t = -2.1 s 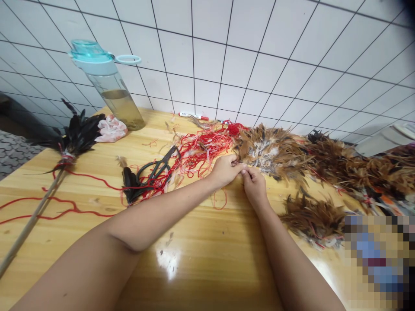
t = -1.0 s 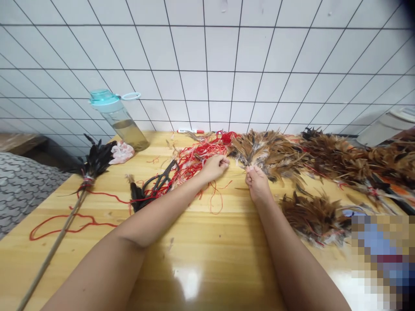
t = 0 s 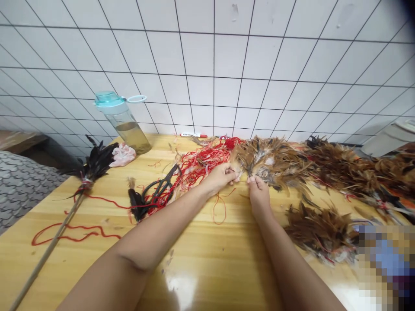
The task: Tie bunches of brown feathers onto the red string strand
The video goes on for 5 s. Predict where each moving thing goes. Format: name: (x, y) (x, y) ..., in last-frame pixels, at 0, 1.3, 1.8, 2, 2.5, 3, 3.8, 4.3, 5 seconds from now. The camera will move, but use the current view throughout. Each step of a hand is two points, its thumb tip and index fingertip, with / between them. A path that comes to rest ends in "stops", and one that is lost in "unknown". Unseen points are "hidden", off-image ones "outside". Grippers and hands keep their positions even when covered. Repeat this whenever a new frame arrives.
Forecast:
small bunch of brown feathers: hidden (245, 170) (250, 169) (250, 169) (250, 168) (247, 170) (244, 171) (243, 169) (257, 166)
left hand: (240, 175)/(237, 174) (240, 177)/(241, 177) (242, 189)/(245, 181) (243, 189)/(243, 184) (237, 177)/(240, 180) (237, 177)/(240, 181) (239, 176)/(241, 176) (242, 176)/(241, 181) (248, 197)/(248, 196)

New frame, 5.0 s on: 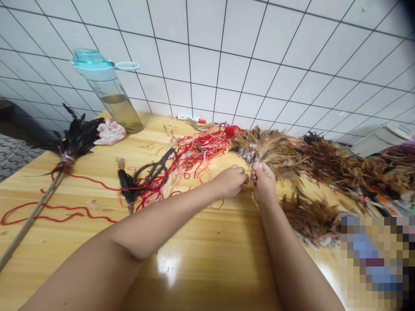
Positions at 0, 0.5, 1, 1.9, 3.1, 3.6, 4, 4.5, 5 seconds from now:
small bunch of brown feathers: (259, 155) (262, 156) (253, 157) (248, 159) (248, 161) (243, 155) (243, 154) (242, 152) (245, 157)
left hand: (245, 186)/(245, 185) (228, 163)/(231, 164) (238, 170)/(237, 172) (238, 167)/(239, 169) (242, 169)/(241, 168) (215, 138)/(204, 153) (139, 188)/(139, 188) (18, 200)/(114, 173) (78, 175)/(105, 187)
right hand: (257, 161)/(255, 169) (262, 161)/(259, 170) (253, 166)/(250, 173) (249, 169)/(243, 173) (243, 170)/(241, 175) (247, 165)/(243, 167) unknown

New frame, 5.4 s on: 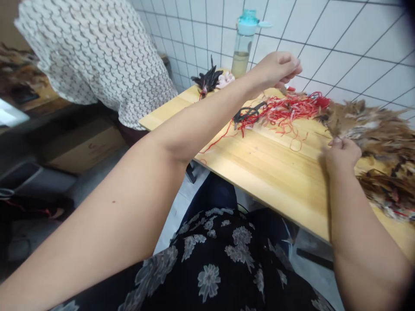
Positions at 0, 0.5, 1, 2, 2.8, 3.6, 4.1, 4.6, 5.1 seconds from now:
small bunch of brown feathers: (337, 128) (332, 128) (332, 122) (299, 118) (297, 118) (298, 118) (307, 115) (347, 118) (345, 120)
left hand: (296, 62)/(297, 73) outside (327, 10)/(333, 16) (322, 28)/(316, 40) (250, 120)/(248, 125) (253, 125)/(252, 127) (265, 101)/(262, 105) (272, 118)/(268, 118) (337, 131)/(331, 135)
right hand: (334, 143)/(327, 144) (327, 141)/(320, 145) (320, 131)/(320, 140) (295, 130)/(294, 138) (297, 128)/(294, 137) (296, 127)/(294, 136) (305, 125)/(300, 134) (335, 128)/(331, 134) (341, 126)/(329, 137)

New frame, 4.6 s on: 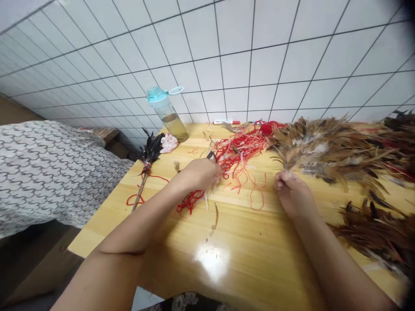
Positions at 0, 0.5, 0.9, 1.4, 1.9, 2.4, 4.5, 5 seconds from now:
small bunch of brown feathers: (288, 158) (288, 160) (282, 162) (275, 157) (270, 154) (271, 154) hidden hidden
left hand: (217, 177)/(215, 177) (286, 176)/(283, 179) (284, 176)/(278, 177) (281, 173)/(273, 174) (276, 167)/(274, 168) (278, 169)/(275, 169) (228, 140)/(228, 143) (215, 151)/(216, 152)
right hand: (282, 175)/(283, 178) (286, 172)/(283, 181) (280, 175)/(276, 186) (278, 174)/(272, 182) (275, 174)/(274, 178) (275, 174)/(273, 179) unknown

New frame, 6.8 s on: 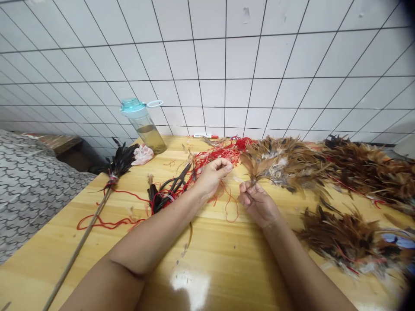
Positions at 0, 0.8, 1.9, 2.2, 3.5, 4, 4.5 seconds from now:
left hand: (234, 167)/(230, 169) (243, 182)/(242, 177) (231, 172)/(228, 171) (190, 156)/(194, 153) (185, 141)/(184, 142) (188, 137)/(189, 138) (211, 155)/(207, 157)

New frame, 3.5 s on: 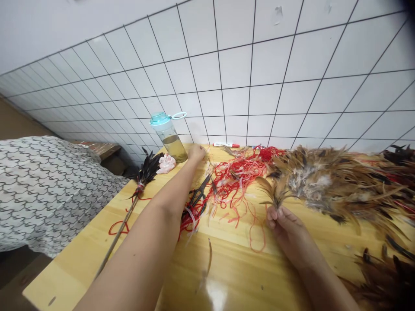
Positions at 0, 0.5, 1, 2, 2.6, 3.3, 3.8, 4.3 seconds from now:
small bunch of brown feathers: (276, 193) (279, 193) (285, 192) (280, 191) (279, 194) (278, 194) (274, 196) (255, 208)
short piece of red string: hidden hidden hidden hidden hidden (233, 187) (247, 199) (242, 211)
left hand: (205, 150)/(204, 151) (209, 147)/(209, 148) (234, 171)/(229, 172) (224, 184)/(225, 186) (234, 193)/(232, 194) (230, 183)/(228, 185) (238, 199)/(236, 200) (248, 218)/(249, 219)
right hand: (277, 210)/(277, 218) (278, 211)/(279, 220) (279, 213)/(276, 209) (279, 212)/(281, 220) (277, 213)/(281, 220) (276, 212)/(279, 220) (276, 212)/(277, 225) (262, 218)/(262, 230)

